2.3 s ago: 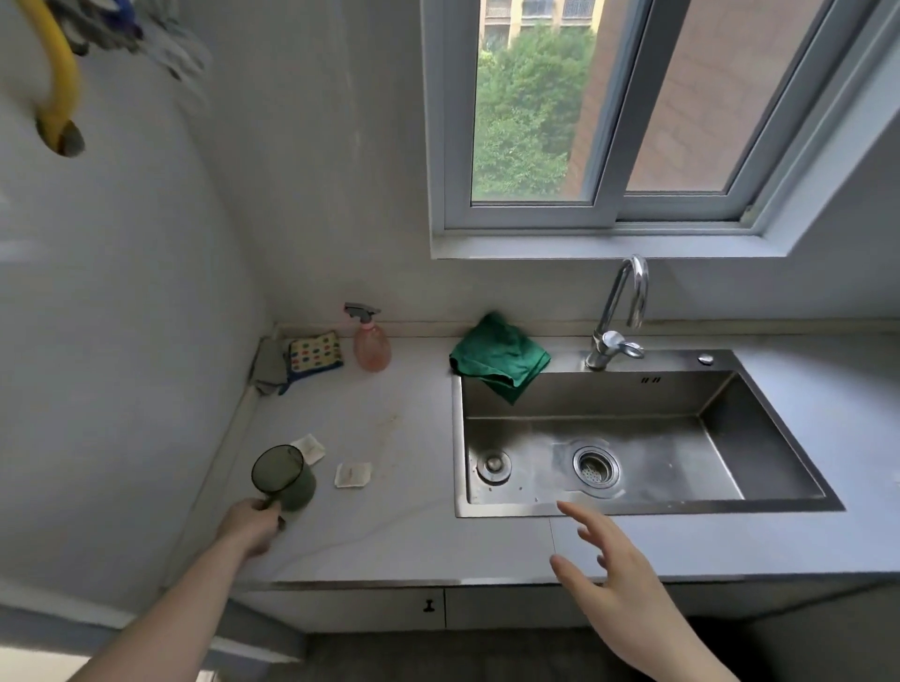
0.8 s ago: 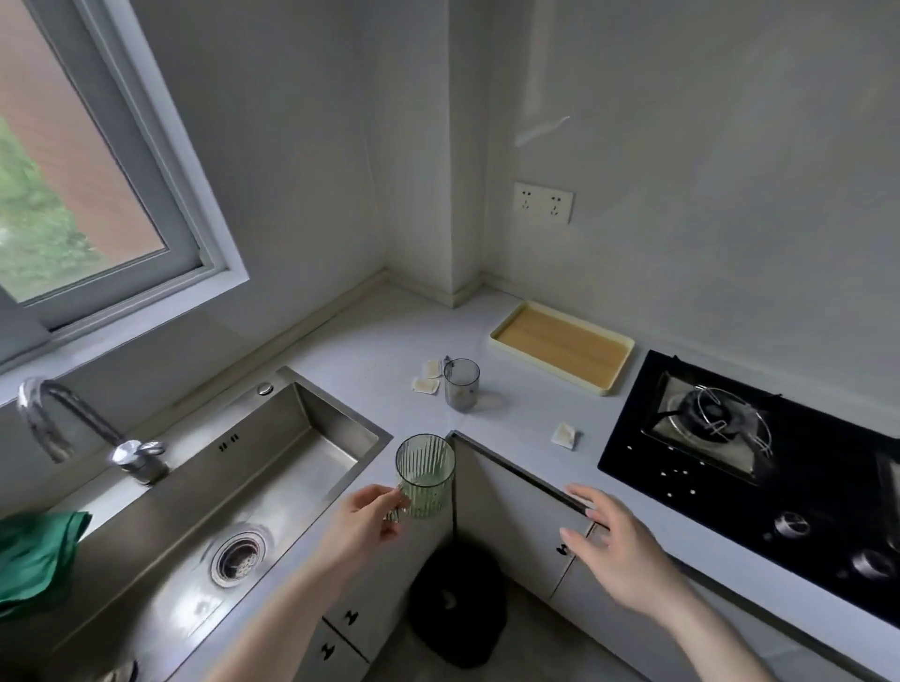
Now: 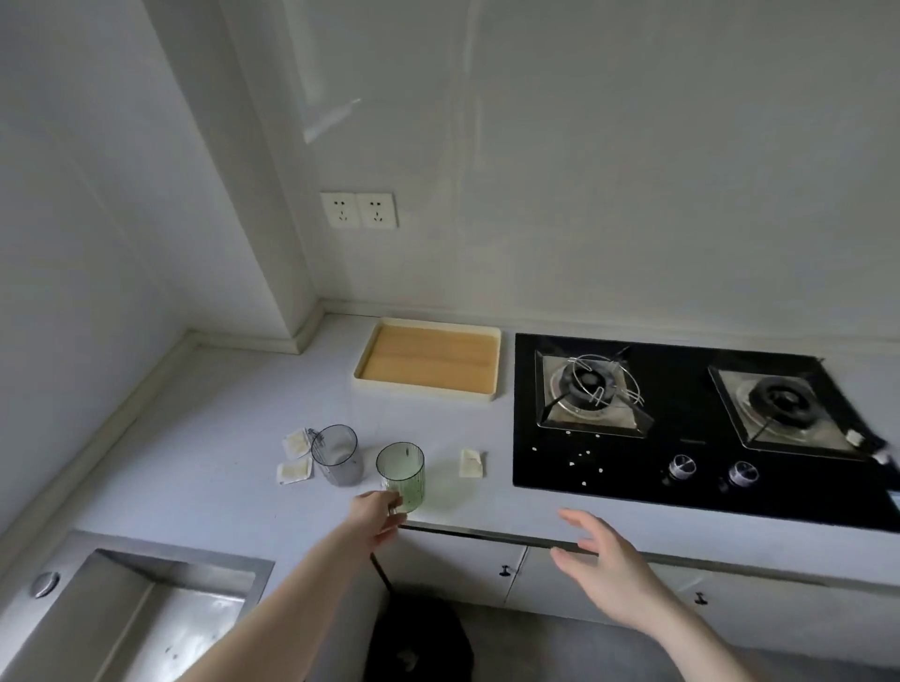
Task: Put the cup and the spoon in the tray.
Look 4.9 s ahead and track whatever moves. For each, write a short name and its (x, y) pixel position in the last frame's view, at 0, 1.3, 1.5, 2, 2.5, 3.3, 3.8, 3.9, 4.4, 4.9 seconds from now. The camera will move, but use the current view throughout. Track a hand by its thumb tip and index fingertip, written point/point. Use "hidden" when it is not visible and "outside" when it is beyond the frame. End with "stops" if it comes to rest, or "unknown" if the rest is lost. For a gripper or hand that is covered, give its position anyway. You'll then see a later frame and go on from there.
green glass mug: (402, 475) (389, 450) stops
textured glass tumbler: hidden outside outside outside outside outside outside outside outside (818, 547)
metal spoon: hidden outside outside outside outside outside outside outside outside (793, 529)
left hand: (395, 500)/(398, 502) (683, 533)/(692, 503) (801, 565)/(807, 532) outside outside outside outside outside outside (803, 661)/(787, 628)
right hand: (553, 547)/(555, 509) (841, 641)/(857, 596) outside outside outside outside outside outside outside (878, 600)/(815, 510)

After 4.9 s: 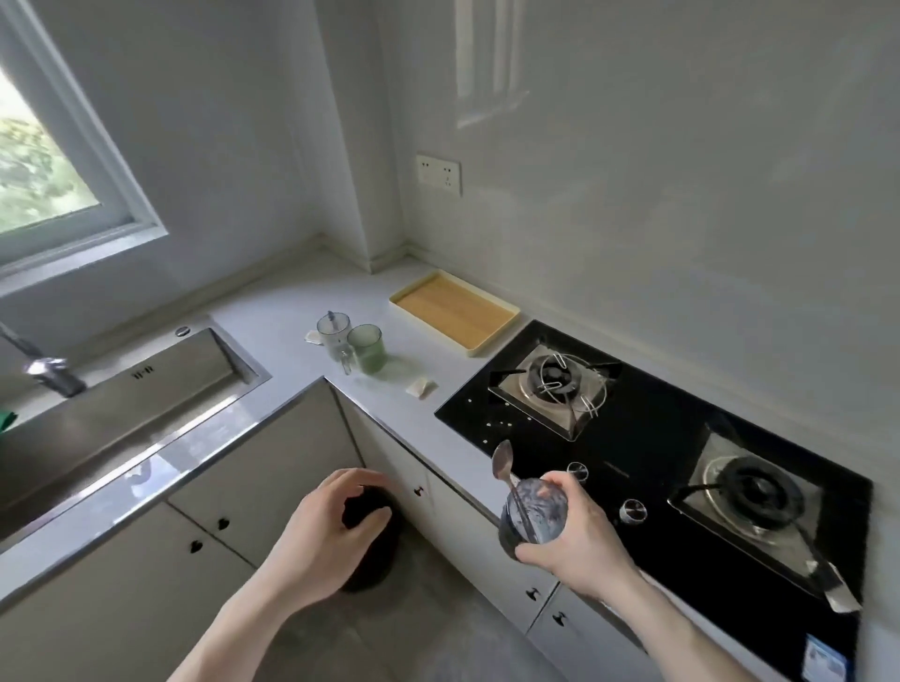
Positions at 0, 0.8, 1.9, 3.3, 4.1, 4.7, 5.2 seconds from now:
green glass mug: (367, 349) (367, 349) (367, 349) (361, 349) (465, 295) (472, 310) (469, 309)
textured glass tumbler: (533, 518) (386, 404) (375, 360) (392, 337) stops
metal spoon: (513, 487) (373, 380) (373, 334) (382, 317) stops
left hand: (385, 506)/(390, 483) (268, 399)/(274, 386) (276, 332)/(283, 324) (315, 330)/(314, 332) (320, 331)/(322, 329) (327, 326)/(336, 318) (316, 333)/(317, 338)
right hand: (516, 553)/(539, 482) (363, 417)/(395, 382) (353, 363)/(384, 354) (355, 340)/(352, 343) (450, 291)/(451, 290) (460, 316)/(460, 302) (406, 332)/(406, 317)

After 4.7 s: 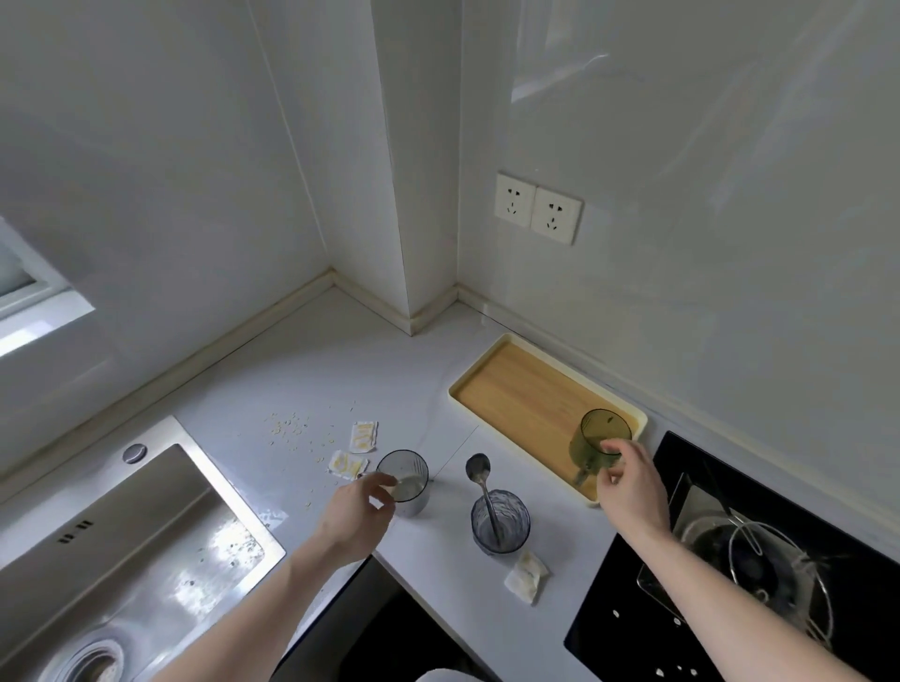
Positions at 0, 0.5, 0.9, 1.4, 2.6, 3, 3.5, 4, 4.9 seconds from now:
grey glass mug: (404, 481) (394, 481) (453, 403) (534, 406) (545, 422) stops
textured glass tumbler: (499, 522) (499, 522) (499, 522) (499, 522) (499, 522) (499, 522) (484, 524) (480, 410) (503, 399)
metal spoon: (485, 491) (485, 491) (485, 491) (485, 491) (485, 491) (485, 491) (478, 487) (475, 377) (502, 367)
left hand: (386, 500)/(398, 480) (363, 498)/(364, 508) (436, 422)/(432, 423) (526, 402)/(520, 422) (493, 450)/(502, 447) (472, 537)/(456, 527) (452, 518)/(464, 527) (453, 402)/(457, 411) (476, 397)/(480, 399)
right hand: (601, 475)/(600, 450) (526, 521)/(524, 492) (571, 502)/(575, 475) (585, 493)/(590, 462) (565, 528)/(571, 498) (533, 537)/(539, 506) (556, 539)/(556, 509) (563, 513)/(565, 486) (588, 484)/(592, 457)

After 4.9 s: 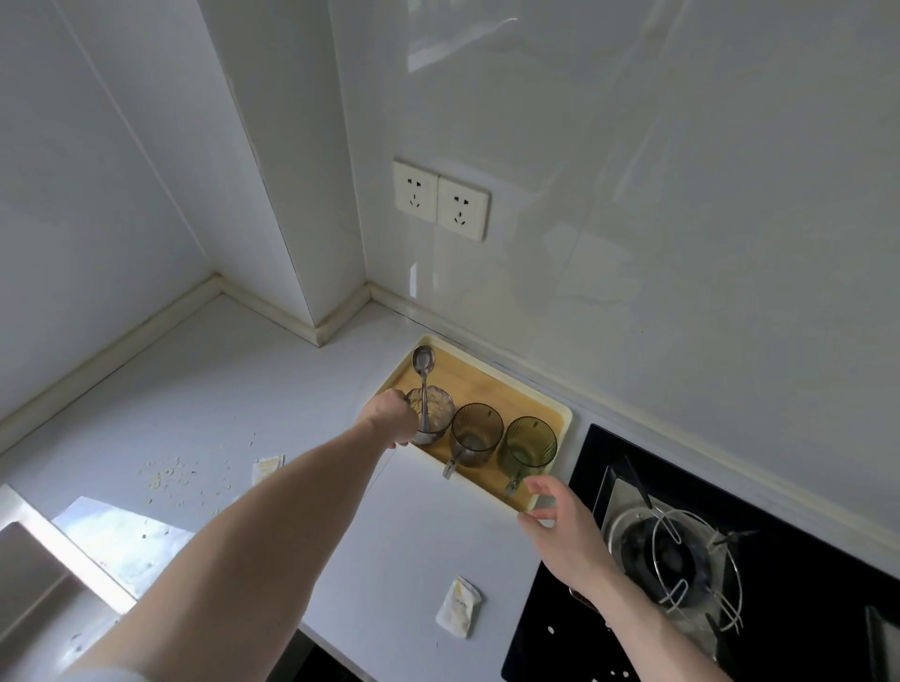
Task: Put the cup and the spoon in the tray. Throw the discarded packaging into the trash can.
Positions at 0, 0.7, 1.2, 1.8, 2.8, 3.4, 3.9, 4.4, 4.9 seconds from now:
left hand: (398, 418)/(403, 418) (394, 419)/(399, 390) (397, 431)/(393, 395) (450, 488)/(466, 461) (275, 604)/(284, 557) (212, 670)/(222, 615) outside/(200, 676) outside outside
right hand: (520, 511)/(522, 479) (505, 488)/(516, 452) (506, 488)/(512, 464) (509, 492)/(509, 472) (435, 574)/(430, 544) (355, 622)/(350, 588) outside/(409, 681) outside/(454, 618) (450, 641)/(455, 651)

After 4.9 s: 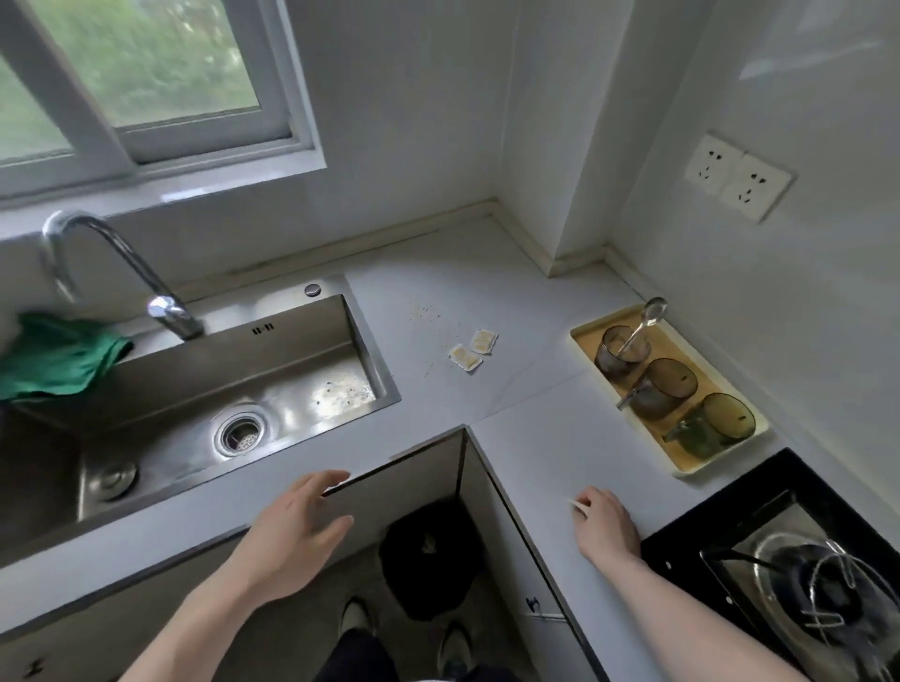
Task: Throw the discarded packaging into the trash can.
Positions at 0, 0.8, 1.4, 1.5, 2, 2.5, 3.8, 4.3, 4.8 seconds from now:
crumpled white tea bag: (579, 505) (238, 498) (94, 518) (96, 517) (118, 531) (322, 562) hidden hidden hidden
flat white tea bag: hidden outside outside outside outside outside (400, 510) hidden hidden
left hand: (349, 516)/(350, 475) (26, 582)/(27, 547) outside outside outside (40, 608)/(83, 544) (397, 554)/(409, 532) (338, 558)/(363, 525) (81, 598)/(106, 551)
right hand: (576, 504)/(578, 511) (187, 505)/(196, 523) (13, 531)/(17, 539) (16, 531)/(14, 539) (31, 546)/(15, 547) (282, 567)/(272, 570) (461, 550)/(460, 533) (421, 539)/(420, 517) (218, 536)/(213, 512)

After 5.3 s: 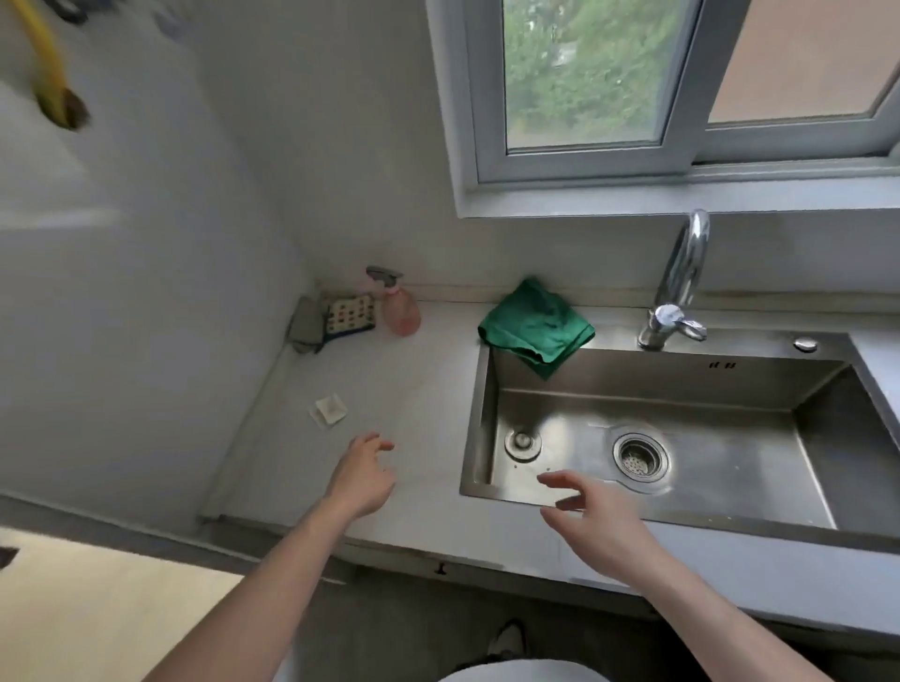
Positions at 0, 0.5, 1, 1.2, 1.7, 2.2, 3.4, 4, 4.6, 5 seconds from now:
white tea bag: (332, 408) (331, 409) (342, 413) (367, 449) (412, 483) (376, 469) (645, 505) (788, 617) outside outside
white tea bag: (318, 418) (307, 410) (319, 412) (339, 445) (389, 499) (389, 501) (836, 672) outside hidden hidden
left hand: (384, 473)/(391, 448) (332, 438)/(328, 415) (339, 449)/(336, 415) (352, 498)/(359, 452) (374, 513)/(393, 477) (342, 506)/(360, 465) (609, 531)/(658, 503) (824, 675)/(868, 646) outside outside
right hand: (545, 507)/(536, 479) (484, 481)/(478, 459) (471, 476)/(465, 455) (450, 484)/(446, 463) (450, 531)/(446, 507) (423, 560)/(401, 523) outside/(819, 675) outside outside outside

